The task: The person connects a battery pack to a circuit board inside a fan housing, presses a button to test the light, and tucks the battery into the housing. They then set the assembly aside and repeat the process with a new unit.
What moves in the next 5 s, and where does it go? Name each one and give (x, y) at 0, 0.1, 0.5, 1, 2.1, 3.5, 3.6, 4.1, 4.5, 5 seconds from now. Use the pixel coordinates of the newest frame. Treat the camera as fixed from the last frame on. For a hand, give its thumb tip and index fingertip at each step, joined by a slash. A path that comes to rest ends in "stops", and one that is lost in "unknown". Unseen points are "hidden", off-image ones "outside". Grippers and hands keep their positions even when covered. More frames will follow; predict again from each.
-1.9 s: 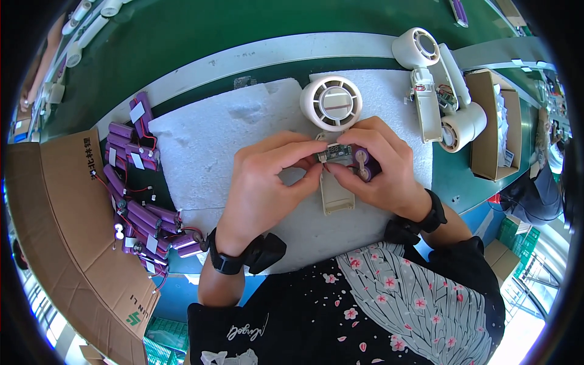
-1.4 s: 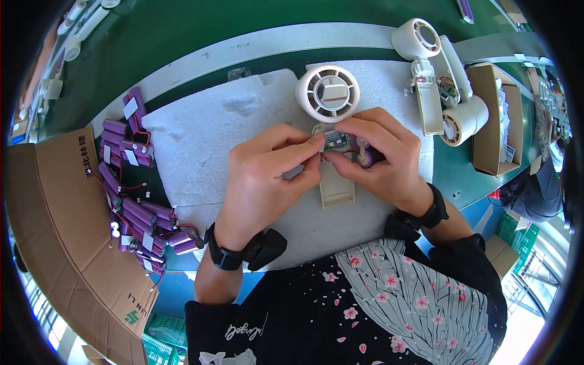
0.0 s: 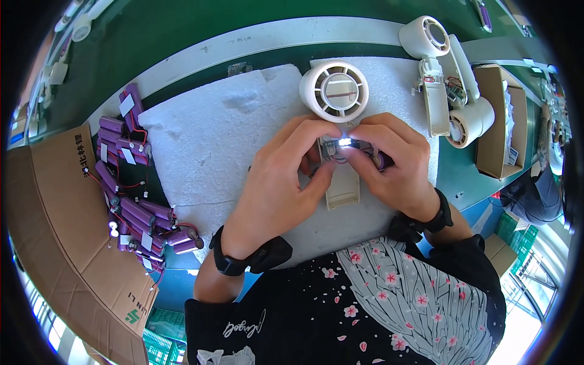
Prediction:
purple battery pack: (381, 159) (384, 158) (382, 160) (380, 162) (382, 147) (359, 139) (359, 139) (362, 129) (339, 135) (372, 182)
small green circuit board: (339, 146) (340, 145) (338, 147) (335, 146) (330, 138) (320, 128) (319, 128) (310, 124) (306, 128) (323, 135)
left hand: (326, 166)/(335, 136) (327, 165)/(335, 135) (326, 162)/(329, 139) (324, 161)/(329, 137) (317, 152)/(333, 132) (312, 143)/(324, 120) (311, 143)/(323, 119) (306, 138)/(314, 117) (295, 135)/(302, 112) (315, 151)/(321, 122)
right hand: (346, 153)/(353, 138) (346, 153)/(353, 138) (345, 153)/(351, 141) (346, 150)/(346, 139) (382, 164)/(377, 130) (378, 150)/(383, 146) (378, 147)/(382, 143) (527, 131)/(531, 123) (346, 149)/(339, 118) (390, 209)/(337, 147)

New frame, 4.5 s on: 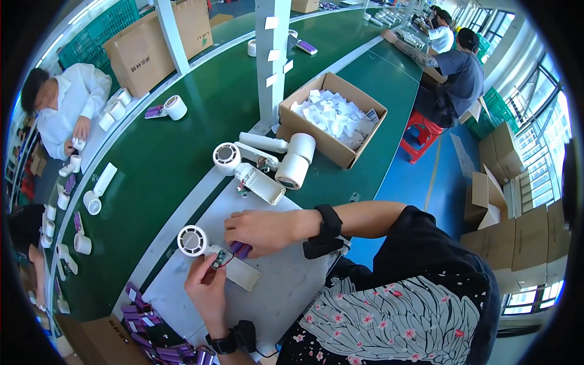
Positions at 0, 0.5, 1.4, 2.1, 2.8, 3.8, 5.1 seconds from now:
white handheld fan housing: (213, 254) (213, 254) (208, 253) (204, 254) (199, 257) (199, 257) (147, 146)
purple battery pack: (241, 248) (255, 259) (250, 275) (242, 272) (231, 273) (223, 276) (152, 164)
left hand: (220, 266)/(213, 252) (231, 266)/(219, 251) (232, 268)/(226, 252) (231, 268)/(225, 251) (240, 272)/(225, 250) (244, 274)/(224, 250) (225, 256)/(199, 234)
right hand: (248, 252)/(228, 241) (268, 265)/(230, 257) (278, 282)/(239, 260) (274, 279)/(259, 266) (271, 279)/(265, 261) (270, 276)/(255, 261) (190, 185)/(175, 167)

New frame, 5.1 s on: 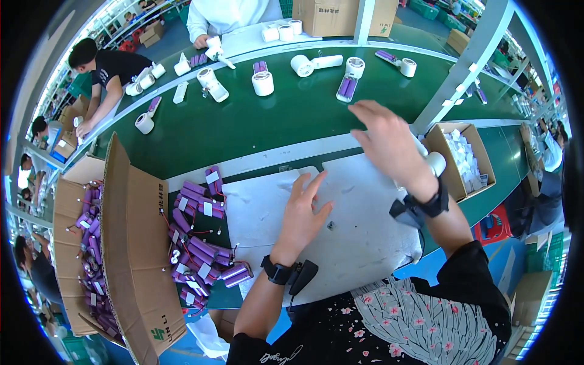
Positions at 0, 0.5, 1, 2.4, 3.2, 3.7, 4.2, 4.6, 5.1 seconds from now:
white handheld fan housing: (314, 64) (331, 61) (315, 78) (331, 195) (341, 197) stops
purple battery pack: (212, 208) (212, 208) (212, 208) (248, 205) (367, 207) (360, 220) (361, 220) (360, 221) (372, 207)
left hand: (330, 205)/(325, 173) (335, 203)/(331, 179) (332, 199)/(327, 180) (336, 202)/(333, 200) (332, 233)/(334, 220) (331, 233)/(336, 216) (331, 228)/(340, 215) (335, 230)/(342, 219) (339, 226)/(339, 217)
right hand: (358, 131)/(355, 109) (352, 58)/(346, 51) (336, 84)/(329, 77) (249, 174)/(253, 182) (353, 216)/(357, 204) (344, 225)/(355, 221) (348, 226)/(356, 222) (348, 227)/(354, 223) (353, 217)/(359, 211)

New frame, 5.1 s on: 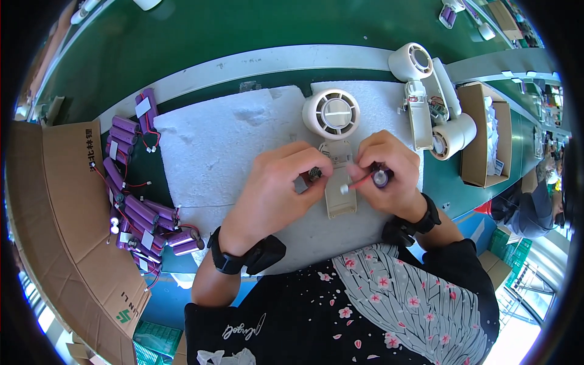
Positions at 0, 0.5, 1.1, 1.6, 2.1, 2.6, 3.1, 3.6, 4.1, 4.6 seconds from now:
purple battery pack: (381, 176) (372, 182) (369, 178) (367, 177) (364, 180) (363, 180) (363, 179) (362, 183) (361, 173) (364, 173)
small green circuit board: (313, 174) (310, 168) (315, 170) (313, 170) (315, 165) (318, 161) (322, 161) (327, 161) (332, 162) (337, 159)
left hand: (323, 184)/(326, 173) (323, 173)/(321, 167) (317, 177)/(324, 169) (313, 183)/(328, 161) (311, 180)/(324, 154) (311, 178)/(320, 152) (314, 180)/(323, 159) (311, 176)/(332, 150) (313, 174)/(330, 142) (315, 172)/(325, 158)
right hand: (345, 173)/(359, 171) (341, 176)/(341, 170) (337, 178)/(333, 168) (336, 179)/(331, 171) (336, 183)/(330, 174) (335, 183)/(331, 174) (335, 182)/(333, 175) (334, 182)/(333, 176) (332, 173)/(338, 150) (332, 170)/(336, 142)

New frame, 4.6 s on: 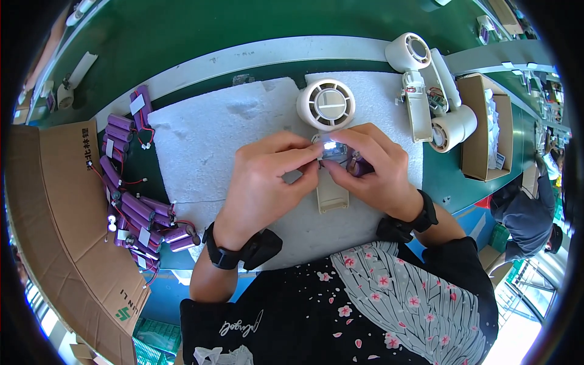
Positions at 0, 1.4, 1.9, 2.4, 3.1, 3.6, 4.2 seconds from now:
left hand: (310, 165)/(321, 150) (309, 163)/(321, 149) (310, 165)/(322, 151) (309, 168)/(322, 153) (312, 169)/(327, 143) (311, 164)/(325, 142) (308, 164)/(338, 147)
right hand: (329, 163)/(331, 134) (332, 166)/(329, 137) (332, 164)/(328, 137) (342, 165)/(337, 146) (339, 163)/(336, 148) (339, 161)/(335, 144) (338, 162)/(346, 147)

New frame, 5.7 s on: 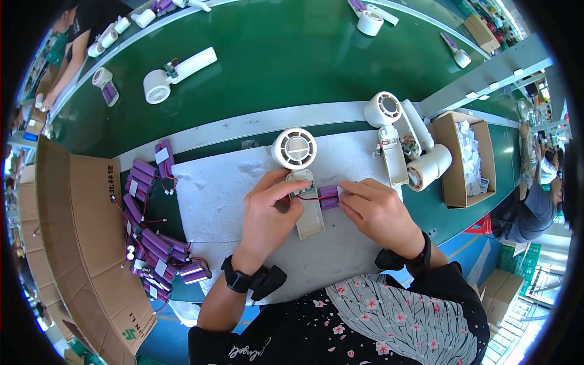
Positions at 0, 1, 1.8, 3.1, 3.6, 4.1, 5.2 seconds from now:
purple battery pack: (331, 196) (331, 195) (337, 191) (330, 227) (313, 223) (315, 217) (309, 212)
left hand: (294, 200)/(306, 182) (294, 191)/(305, 173) (291, 190)/(302, 171) (301, 203)/(308, 182) (296, 203)/(308, 182) (294, 201)/(310, 181) (302, 217)/(308, 178)
right hand: (346, 206)/(346, 199) (342, 198)/(346, 195) (377, 193)/(377, 162) (344, 257)/(320, 207) (326, 243)/(314, 209) (331, 240)/(319, 215) (316, 231)/(305, 191)

